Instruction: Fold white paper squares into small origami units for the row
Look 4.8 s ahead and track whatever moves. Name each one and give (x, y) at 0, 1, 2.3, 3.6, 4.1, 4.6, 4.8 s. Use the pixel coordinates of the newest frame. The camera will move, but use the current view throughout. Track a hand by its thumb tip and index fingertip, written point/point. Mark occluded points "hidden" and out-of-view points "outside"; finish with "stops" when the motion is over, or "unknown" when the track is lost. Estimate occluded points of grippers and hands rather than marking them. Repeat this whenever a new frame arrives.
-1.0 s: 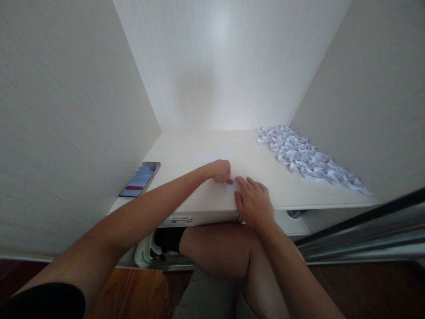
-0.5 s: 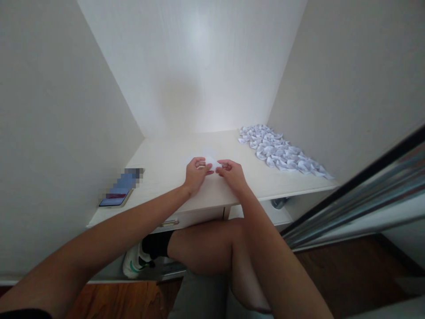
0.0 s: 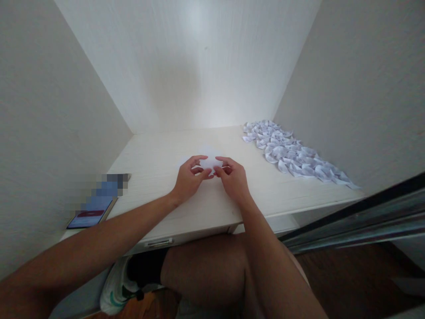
small folded white paper: (211, 164) (209, 172) (210, 172) (213, 174) stops
left hand: (213, 170)/(207, 159) (214, 177)/(210, 168) (213, 173)/(208, 169) (213, 170)/(213, 171) (217, 177)/(209, 164) (214, 174)/(209, 167) (214, 174)/(209, 168)
right hand: (214, 167)/(213, 159) (213, 176)/(218, 170) (215, 173)/(214, 167) (213, 172)/(217, 171) (212, 175)/(219, 169) (213, 171)/(225, 170) (213, 172)/(224, 170)

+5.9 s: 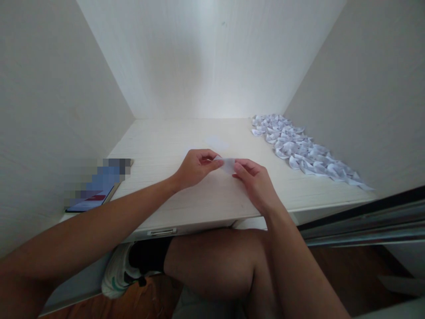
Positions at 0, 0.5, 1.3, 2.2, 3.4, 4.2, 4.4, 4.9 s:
small folded white paper: (228, 165) (227, 168) (228, 177) (228, 168) (233, 168) (233, 174) (233, 171) (234, 167)
left hand: (226, 162)/(223, 163) (230, 164)/(226, 159) (226, 171)/(225, 171) (226, 168)/(224, 162) (225, 165)/(226, 167) (221, 171)/(229, 175) (221, 169)/(228, 172) (224, 167)/(226, 167)
right hand: (232, 163)/(230, 164) (226, 164)/(227, 171) (227, 172)/(229, 179) (236, 163)/(237, 162) (240, 166)/(246, 164) (237, 172)/(242, 169) (240, 168)/(245, 167) (239, 177)/(241, 165)

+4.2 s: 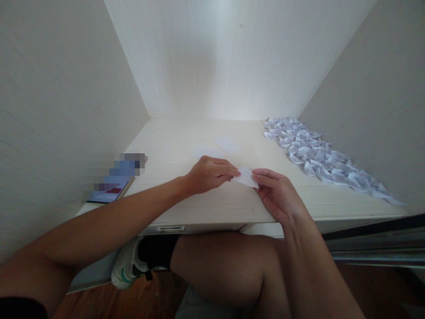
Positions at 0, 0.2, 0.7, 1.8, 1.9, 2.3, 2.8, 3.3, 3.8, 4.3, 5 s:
small folded white paper: (245, 176) (245, 174) (247, 170) (249, 168) (248, 168) (247, 167) (247, 164) (247, 164) (237, 154) (243, 147) (248, 151)
left hand: (233, 173)/(241, 178) (233, 171)/(240, 175) (236, 169)/(239, 169) (244, 176)/(244, 172) (244, 174)/(244, 171) (244, 168)/(239, 166) (244, 164)/(235, 163) (244, 163)/(236, 161) (236, 151)/(219, 151) (237, 143)/(225, 146) (245, 152)/(242, 151)
right hand: (250, 175)/(255, 172) (253, 171)/(257, 170) (252, 180)/(254, 168) (253, 172)/(254, 171) (253, 171)/(254, 171) (249, 169)/(252, 170) (246, 168)/(255, 163) (243, 166)/(250, 163) (243, 157)/(258, 164) (251, 151)/(254, 153) (253, 154)/(258, 154)

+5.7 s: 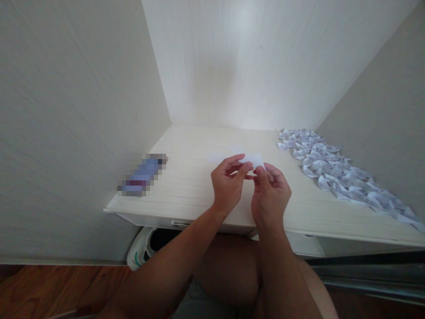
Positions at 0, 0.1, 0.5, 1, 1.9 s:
small folded white paper: (253, 162) (254, 163) (254, 164) (256, 165) (261, 168)
left hand: (255, 161)/(245, 156) (255, 162)/(246, 157) (255, 162)/(246, 158) (256, 162)/(248, 159) (260, 165)/(254, 168)
right hand: (258, 166)/(264, 165) (259, 166)/(264, 167) (260, 166)/(261, 172) (263, 166)/(263, 172) (268, 168)/(266, 173)

